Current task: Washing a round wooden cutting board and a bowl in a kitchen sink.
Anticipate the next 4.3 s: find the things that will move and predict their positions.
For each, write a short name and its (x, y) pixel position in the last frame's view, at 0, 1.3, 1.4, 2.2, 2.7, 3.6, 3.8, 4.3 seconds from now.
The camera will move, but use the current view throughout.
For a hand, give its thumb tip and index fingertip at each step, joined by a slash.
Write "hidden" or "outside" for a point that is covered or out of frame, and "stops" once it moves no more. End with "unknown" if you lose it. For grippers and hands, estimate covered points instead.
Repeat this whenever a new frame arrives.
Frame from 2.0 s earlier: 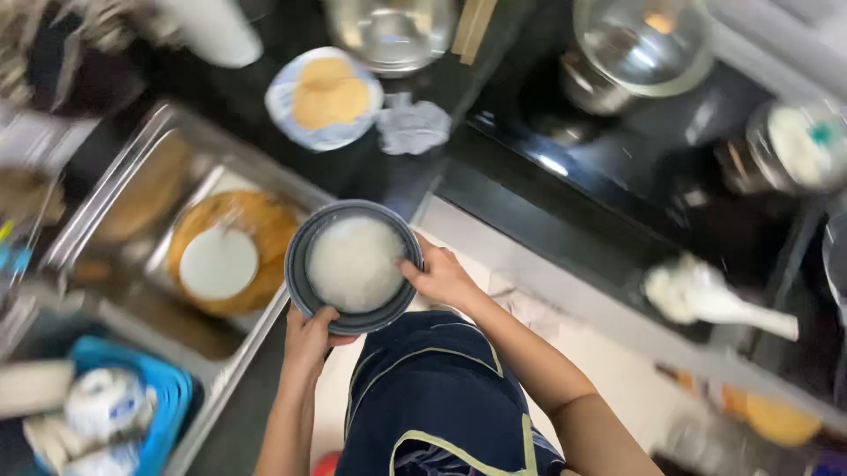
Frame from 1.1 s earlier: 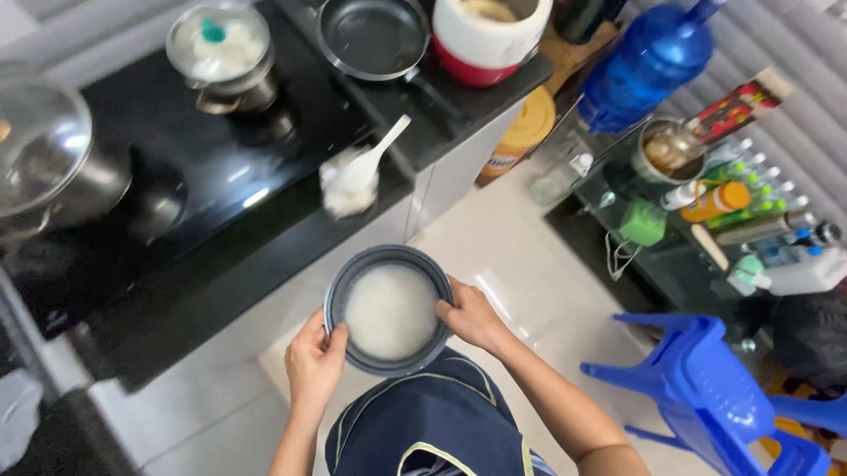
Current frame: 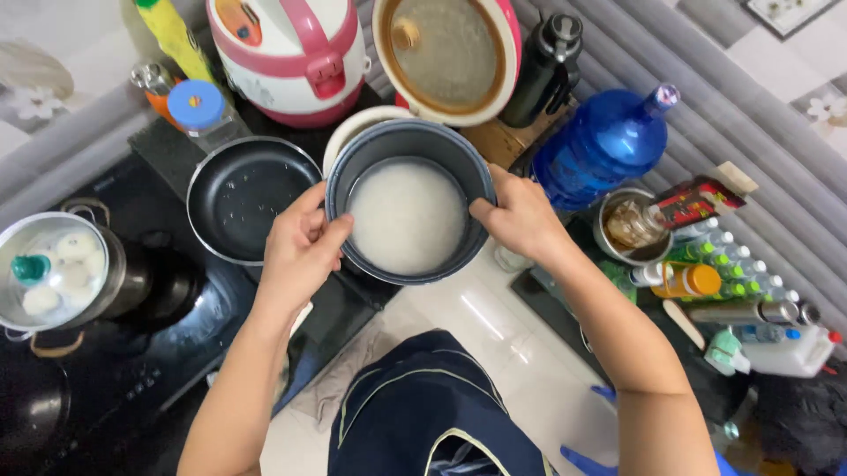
gray inner pot with rice: (409, 202) (392, 170) (392, 169) (394, 169) hidden hidden hidden hidden
small red and white rice cooker: (377, 122) (377, 122) (377, 122) (395, 139) (397, 140) (421, 141) (419, 149) (454, 183)
left hand: (352, 218)/(348, 182) (346, 182)/(334, 150) (346, 183)/(334, 151) (380, 226)/(331, 196) (375, 240)/(333, 210) (383, 241)/(328, 207) (391, 253)/(347, 237) (403, 269)/(370, 231)
right hand: (478, 207)/(476, 178) (441, 169)/(444, 123) (441, 168)/(444, 124) (467, 14)/(449, 11) (400, 164)/(376, 148) (397, 164)/(386, 141) (396, 165)/(383, 143) (431, 207)/(418, 187)

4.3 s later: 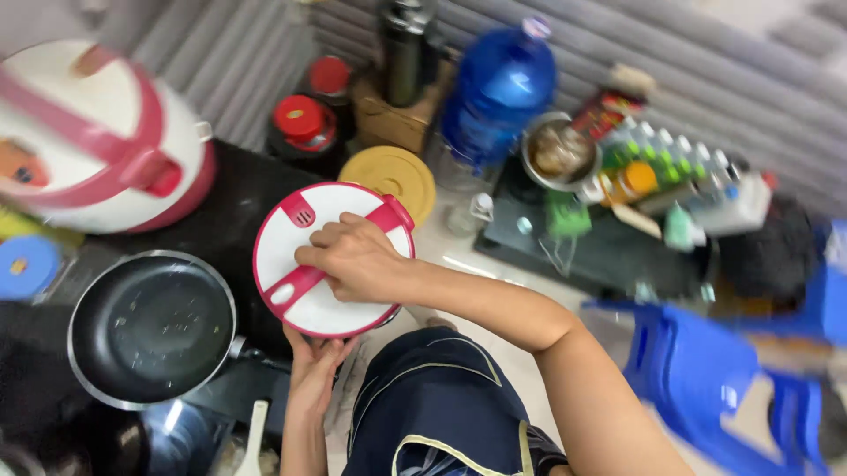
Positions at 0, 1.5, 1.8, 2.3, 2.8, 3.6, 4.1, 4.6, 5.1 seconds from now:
small red and white rice cooker: (333, 260) outside outside outside outside outside outside outside outside
cream bag with brown trim: hidden outside outside outside outside outside outside (792, 296) (696, 284)
left hand: (339, 336)/(292, 304) outside outside outside outside outside outside (798, 340)/(779, 322) (690, 292)/(683, 285)
right hand: (332, 274)/(306, 263) outside outside outside outside outside outside outside outside

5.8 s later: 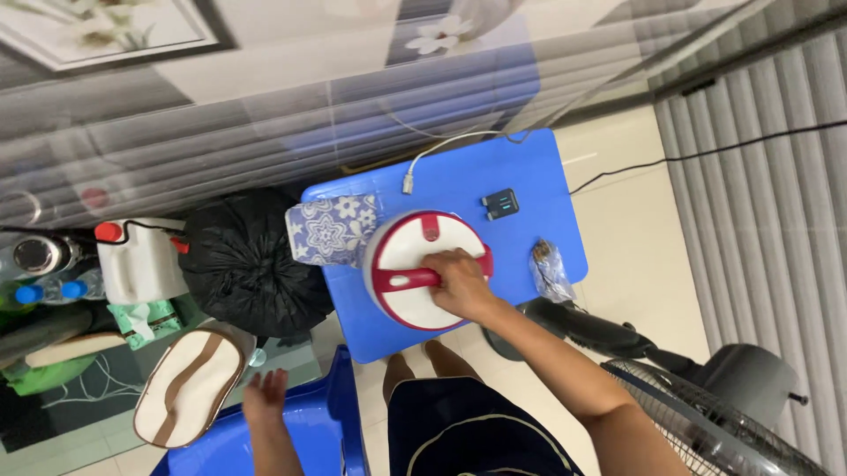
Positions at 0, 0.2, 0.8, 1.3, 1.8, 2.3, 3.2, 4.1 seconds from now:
small red and white rice cooker: (427, 268) (418, 270) (416, 272) (416, 272) (416, 272) (444, 266) (452, 267) (438, 268)
blue and white floral pouch: (331, 230) (331, 230) (328, 195) stops
white power cord: (461, 136) (461, 136) (461, 136) (464, 134) (523, 148) (578, 196) (539, 246) (544, 244)
left hand: (254, 373)/(259, 367) (296, 351)/(277, 342) (341, 237)/(346, 206) (323, 292)/(313, 275) (340, 324)/(331, 311) (485, 271)/(480, 249) (468, 275)/(459, 284) (468, 274)/(457, 282)
right hand: (436, 287)/(422, 267) (426, 285)/(415, 271) (431, 272)/(421, 243) (427, 191)/(402, 177) (471, 181)/(475, 166) (513, 235)/(510, 224) (433, 246)/(431, 245) (437, 241)/(433, 241)

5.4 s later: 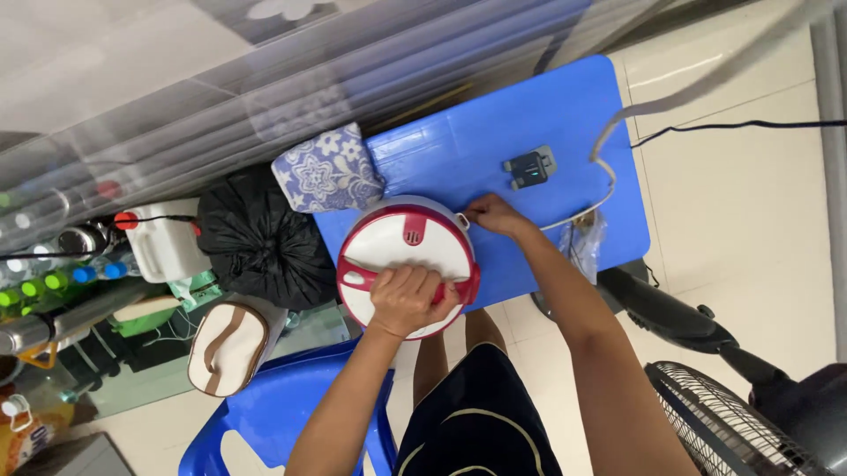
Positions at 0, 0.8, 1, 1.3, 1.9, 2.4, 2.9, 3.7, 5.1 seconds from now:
small red and white rice cooker: (408, 267) (407, 265) (407, 265) (406, 265) (405, 254) (398, 222) (398, 219) (407, 222) (407, 222)
white power cord: (609, 175) (598, 150) (596, 176) (598, 177) (601, 159) stops
blue plastic armchair: (285, 413) (285, 413) (285, 413) (285, 413) (285, 413) (285, 413) (285, 413) outside (327, 422)
left hand: (446, 276)/(431, 286) (447, 277)/(433, 286) (458, 284)/(436, 289) (464, 308)/(434, 282) (469, 278)/(432, 261) (465, 248)/(431, 235) (440, 263)/(407, 224) outside/(332, 467) outside
right hand: (465, 216)/(463, 221) (475, 222)/(471, 209) (516, 241)/(513, 228) (523, 248)/(517, 227) (509, 238)/(519, 209) (470, 239)/(441, 244) (443, 285)/(440, 269) (414, 278)/(418, 282) outside

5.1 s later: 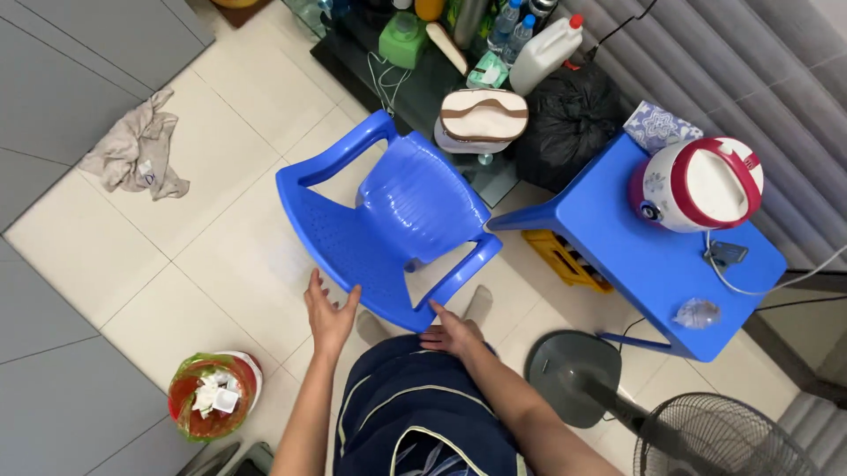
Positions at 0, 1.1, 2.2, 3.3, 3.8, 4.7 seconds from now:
blue plastic armchair: (390, 225) (441, 190) stops
left hand: (356, 288)/(315, 268) (325, 304)/(317, 298) (87, 279)/(96, 280) outside outside outside
right hand: (433, 303)/(435, 312) (466, 297)/(474, 295) (56, 123)/(57, 124) outside outside outside

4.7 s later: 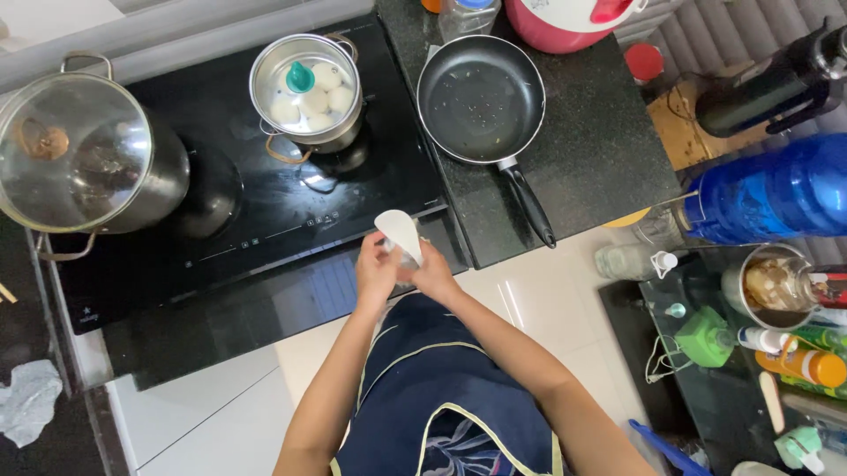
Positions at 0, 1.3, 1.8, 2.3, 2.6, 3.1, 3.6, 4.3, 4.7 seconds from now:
white rice paddle: (401, 235) (609, 76) (628, 107) (615, 113) (609, 121) hidden hidden hidden hidden
clear plastic bag of cooked rice: (401, 260) (584, 115) (585, 117) (585, 117) (585, 117) hidden hidden hidden hidden
gray dishcloth: (26, 401) (26, 401) (26, 401) (26, 401) (26, 401) (26, 401) (26, 401) outside outside
left hand: (398, 248)/(386, 235) (366, 320)/(359, 310) (374, 313)/(368, 306) (378, 316)/(368, 307) (374, 370)/(359, 361) (310, 475)/(294, 468) outside outside outside
right hand: (394, 270)/(403, 240) (609, 111)/(607, 97) (608, 146)/(622, 122) (604, 155)/(615, 130) (618, 117)/(622, 107) (275, 347)/(256, 357) (88, 448)/(69, 457) outside outside

